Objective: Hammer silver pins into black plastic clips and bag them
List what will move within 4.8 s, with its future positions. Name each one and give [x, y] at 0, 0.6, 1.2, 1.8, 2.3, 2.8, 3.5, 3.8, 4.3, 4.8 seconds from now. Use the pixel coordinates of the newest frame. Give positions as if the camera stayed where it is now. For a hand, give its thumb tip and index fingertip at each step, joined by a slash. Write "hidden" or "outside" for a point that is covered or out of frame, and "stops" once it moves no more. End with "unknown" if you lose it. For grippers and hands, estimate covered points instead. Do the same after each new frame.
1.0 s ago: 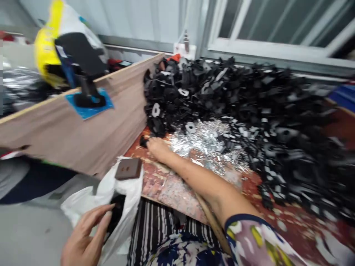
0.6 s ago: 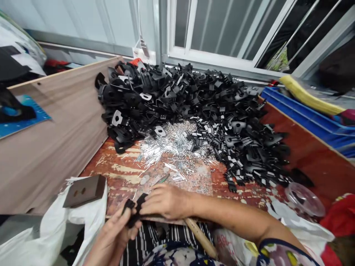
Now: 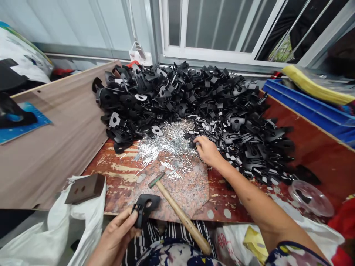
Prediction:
black plastic clip plate with hole: [145, 206] [177, 197] [173, 195] [169, 193] [174, 191] [169, 198] [158, 194] [154, 193] stops
small black plastic clip lever: hidden [181, 194] [173, 201] [166, 200] [178, 203] [166, 214] [148, 201] [144, 201] [151, 203] hidden
small silver spring: hidden hidden hidden [192, 156] [185, 207] hidden hidden hidden hidden hidden
silver pin: hidden hidden hidden hidden hidden hidden hidden [196, 161] [150, 199] hidden
left hand: [144, 212]/[142, 208] [177, 204]/[178, 207] [174, 202]/[178, 206] [168, 203]/[168, 207] [181, 212]/[177, 217] [173, 212]/[170, 222] [150, 197]/[154, 199] [140, 189]/[149, 195] [148, 190]/[156, 193] [149, 192]/[153, 198]

